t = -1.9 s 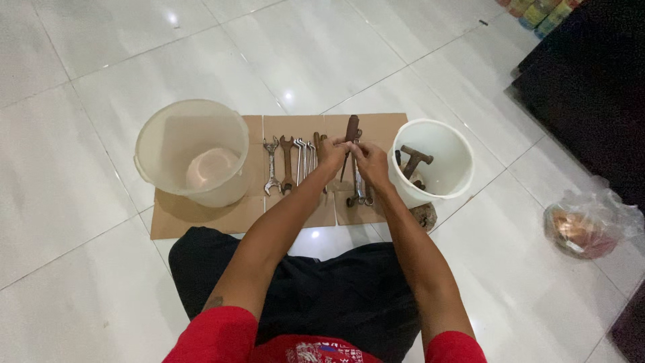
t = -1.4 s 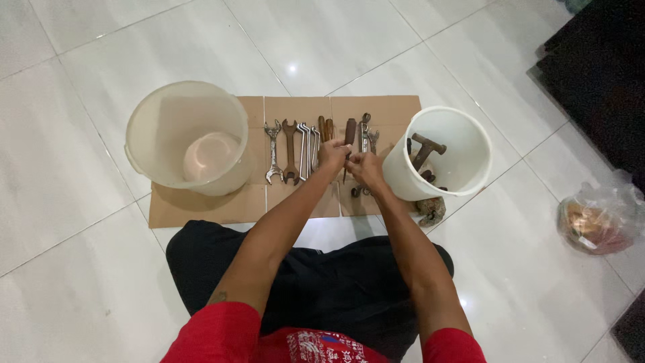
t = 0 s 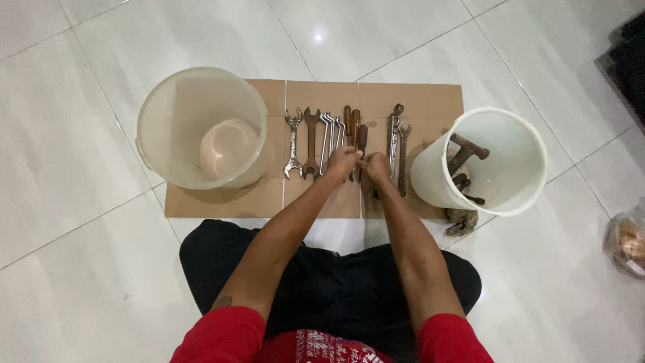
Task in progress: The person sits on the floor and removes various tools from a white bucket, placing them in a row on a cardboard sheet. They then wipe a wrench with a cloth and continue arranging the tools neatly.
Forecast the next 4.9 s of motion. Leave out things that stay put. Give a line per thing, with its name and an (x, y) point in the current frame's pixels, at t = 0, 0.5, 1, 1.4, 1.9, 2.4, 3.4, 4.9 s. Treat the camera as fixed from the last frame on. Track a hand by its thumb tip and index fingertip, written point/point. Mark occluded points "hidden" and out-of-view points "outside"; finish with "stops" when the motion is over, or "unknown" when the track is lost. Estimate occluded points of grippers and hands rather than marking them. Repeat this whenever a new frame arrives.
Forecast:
left hand: (361, 152)/(354, 151) (360, 153)/(353, 150) (368, 147)/(363, 142) (384, 136)/(379, 140) (440, 142)/(434, 132) (436, 147)/(446, 133) (447, 145)/(452, 124) (442, 145)/(435, 126)
right hand: (357, 163)/(364, 164) (358, 164)/(365, 165) (365, 153)/(374, 155) (394, 144)/(396, 140) (457, 138)/(457, 134) (467, 154)/(461, 145) (449, 159)/(449, 152) (432, 160)/(434, 149)

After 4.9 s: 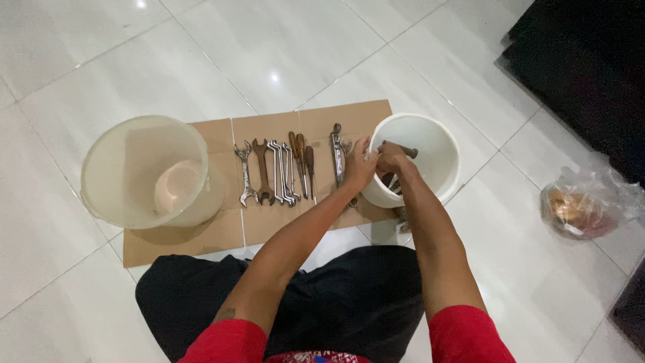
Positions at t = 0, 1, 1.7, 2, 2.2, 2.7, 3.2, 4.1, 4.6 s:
black and yellow screwdriver: hidden (391, 151) (370, 150) (346, 154) (337, 160) (333, 172) (328, 176) stops
left hand: (375, 151)/(367, 136) (379, 149)/(375, 138) (370, 153)/(371, 145) (346, 156)/(345, 155) (340, 158)/(338, 161) (327, 164)/(328, 171) (314, 159)/(322, 172) stops
right hand: (377, 168)/(377, 157) (400, 137)/(403, 141) (375, 132)/(380, 140) (341, 151)/(347, 154) (332, 156)/(338, 158) (329, 164)/(335, 166) (326, 169)/(330, 167) stops

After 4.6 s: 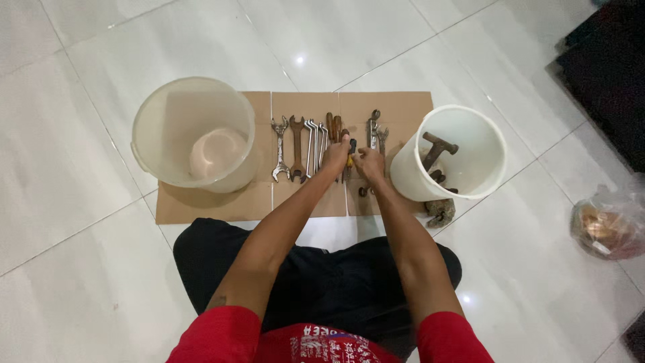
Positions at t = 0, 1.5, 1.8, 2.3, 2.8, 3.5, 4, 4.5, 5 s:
rusty hammer: (434, 152) (437, 154) (437, 154) (437, 156) (438, 157) (442, 160) (442, 160) (444, 161) (449, 166)
white plastic bucket: (453, 154) (455, 155) (457, 156) (455, 160) (456, 163) (462, 167) (465, 168) (469, 173) (471, 181)
left hand: (347, 135)/(349, 149) (423, 160)/(413, 129) (422, 164)/(416, 131) (416, 175)/(403, 141) (418, 178)/(408, 148) (420, 179)/(413, 146) (419, 177)/(419, 143) (421, 176)/(424, 143) (422, 178)/(427, 146)
right hand: (355, 155)/(361, 150) (466, 150)/(467, 142) (467, 151)/(466, 145) (471, 153)/(469, 148) (467, 157)/(467, 152) (457, 171)/(457, 169) (446, 181)/(455, 182) (443, 162)/(446, 170) (447, 159)/(445, 160)

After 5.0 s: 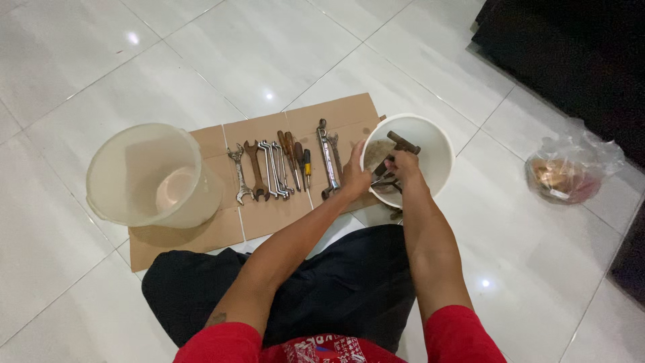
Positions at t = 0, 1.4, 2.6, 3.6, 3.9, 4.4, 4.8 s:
rusty hammer: (394, 154) (411, 144) (424, 128) (378, 105) (360, 128) (353, 148) (350, 152)
white plastic bucket: (407, 161) (426, 151) (422, 140) (427, 139) stops
left hand: (366, 170)/(362, 140) (384, 162)/(383, 135) (393, 148)/(379, 125) (357, 144)/(356, 136) (349, 169)/(353, 161) (346, 174)/(349, 175) (345, 176)/(347, 178)
right hand: (391, 148)/(391, 150) (409, 135)/(412, 144) (425, 119)/(424, 127) (373, 93)/(380, 96) (352, 117)/(363, 126) (346, 135)/(356, 140) (344, 142)/(354, 149)

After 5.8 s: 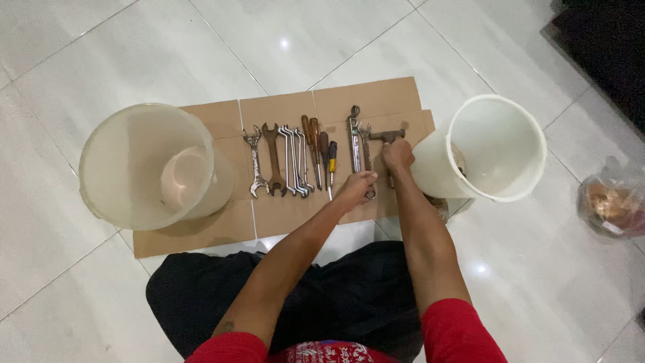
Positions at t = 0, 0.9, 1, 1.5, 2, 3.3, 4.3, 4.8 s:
Y-shaped socket wrench: (463, 171) hidden hidden hidden hidden (450, 174) (458, 170) (480, 159)
white plastic bucket: (486, 149) (486, 149) (489, 150) (489, 153) (475, 148) (477, 170) (484, 172) (488, 162)
left hand: (375, 174)/(375, 174) (431, 154)/(427, 150) (443, 156)/(426, 149) (472, 161)/(442, 146) (452, 166)/(434, 151) (437, 183)/(433, 157) (439, 182)/(439, 158) (442, 180)/(441, 165)
right hand: (386, 142)/(394, 143) (450, 145)/(452, 131) (458, 149)/(461, 135) (486, 159)/(487, 145) (513, 170)/(513, 160) (460, 184)/(467, 183) (463, 183)/(472, 182) (485, 184)/(490, 189)

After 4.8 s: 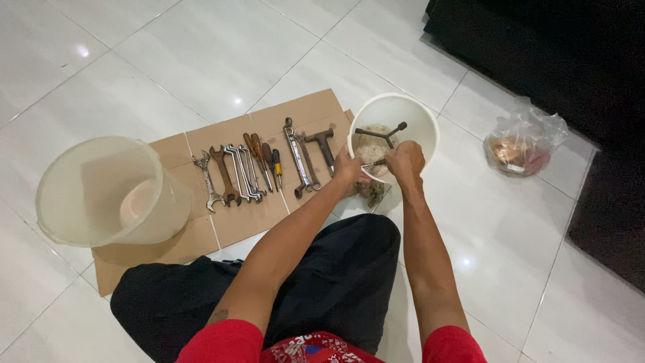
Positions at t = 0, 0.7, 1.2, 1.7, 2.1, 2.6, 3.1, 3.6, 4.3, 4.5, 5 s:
Y-shaped socket wrench: (387, 137) (395, 122) (371, 111) (322, 106) (308, 114) stops
white plastic bucket: (393, 138) (393, 127) (382, 125) (388, 128) stops
left hand: (359, 159)/(357, 148) (364, 145)/(353, 131) (358, 139)/(335, 125) (315, 136)/(300, 128) (299, 147)/(291, 143) (298, 151)/(296, 148) (287, 141)/(287, 143) (277, 139)/(276, 139) (283, 148)/(283, 148) (290, 142)/(292, 144) (341, 132)/(337, 135)
right hand: (392, 153)/(398, 157) (400, 145)/(402, 151) (378, 136)/(379, 138) (335, 131)/(337, 132) (321, 133)/(323, 131) (316, 130)/(321, 135) (316, 127)/(321, 132) (314, 124)/(318, 131) (318, 132)/(319, 134) (314, 128)/(317, 125) (350, 132)/(350, 121)

